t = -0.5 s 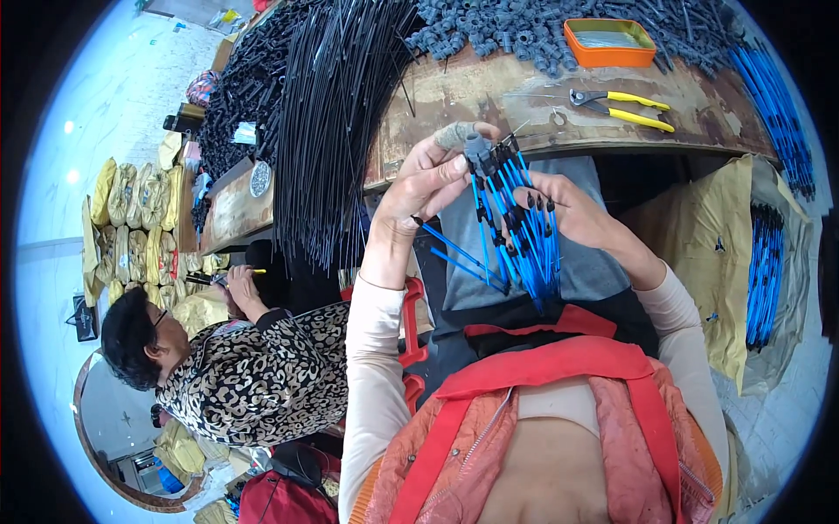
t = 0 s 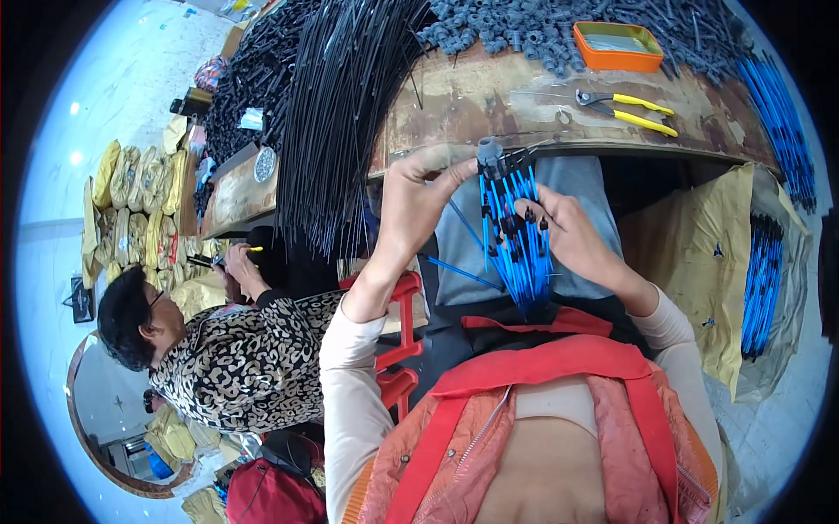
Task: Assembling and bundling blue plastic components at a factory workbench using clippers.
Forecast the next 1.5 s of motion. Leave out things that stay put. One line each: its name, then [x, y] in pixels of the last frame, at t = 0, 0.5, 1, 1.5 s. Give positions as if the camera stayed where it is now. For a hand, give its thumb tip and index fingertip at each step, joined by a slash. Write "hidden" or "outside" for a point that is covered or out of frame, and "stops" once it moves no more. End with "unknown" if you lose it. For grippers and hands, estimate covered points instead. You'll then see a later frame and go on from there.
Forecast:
blue umbrella rib bundle with gray hub: [514, 225] [505, 223] [494, 246] [482, 264]
left hand: [476, 174]/[474, 166] [474, 161]/[477, 156] [473, 184]/[472, 176] [464, 218]/[473, 201]
right hand: [516, 209]/[508, 203] [513, 199]/[506, 195] [492, 221]/[491, 226] [494, 255]/[503, 252]

